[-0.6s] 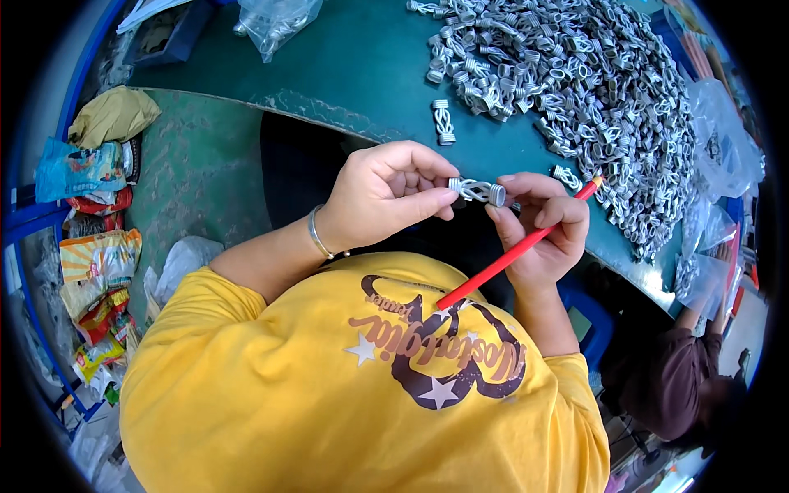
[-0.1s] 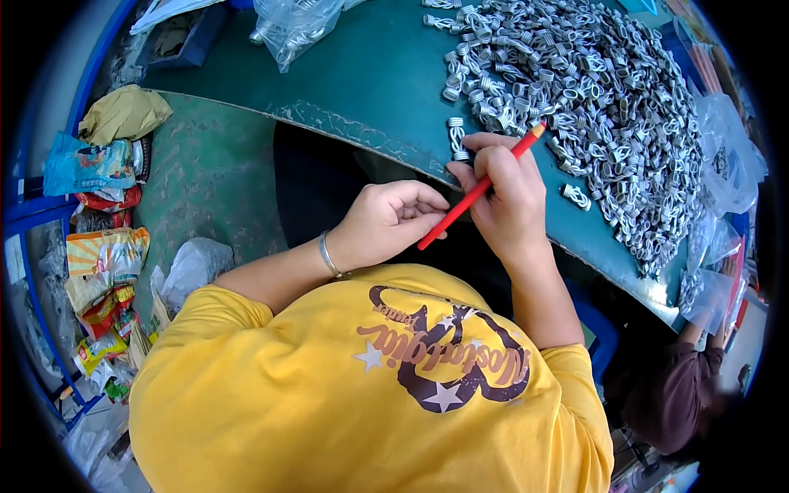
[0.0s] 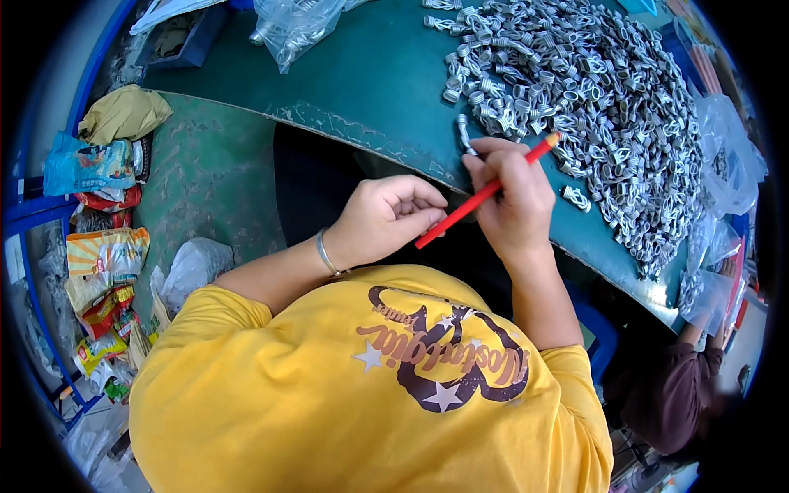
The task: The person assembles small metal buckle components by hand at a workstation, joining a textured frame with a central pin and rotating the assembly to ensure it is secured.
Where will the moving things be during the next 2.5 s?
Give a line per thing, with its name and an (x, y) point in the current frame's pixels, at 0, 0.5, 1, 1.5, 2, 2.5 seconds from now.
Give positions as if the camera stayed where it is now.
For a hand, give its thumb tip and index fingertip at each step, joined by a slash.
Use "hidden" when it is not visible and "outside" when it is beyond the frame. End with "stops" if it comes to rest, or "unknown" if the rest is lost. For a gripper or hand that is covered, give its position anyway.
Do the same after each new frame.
red pencil: (487, 191) (526, 243) (527, 193) (538, 208) (535, 240) (531, 255)
twisted silver metal buckle: (465, 134) (482, 196) (444, 208) hidden hidden hidden
twisted silver metal buckle: hidden hidden hidden (533, 161) (497, 192) (491, 208)
left hand: (433, 214)/(441, 200) (459, 208)/(470, 176) (428, 222)/(437, 198) (452, 202)/(461, 185) (473, 200)/(482, 171) (463, 215)/(472, 189)
right hand: (471, 167)/(494, 175) (499, 201)/(530, 210) (502, 157)/(534, 166) (526, 163)/(549, 182) (520, 198)/(544, 201) (494, 228)/(545, 229)

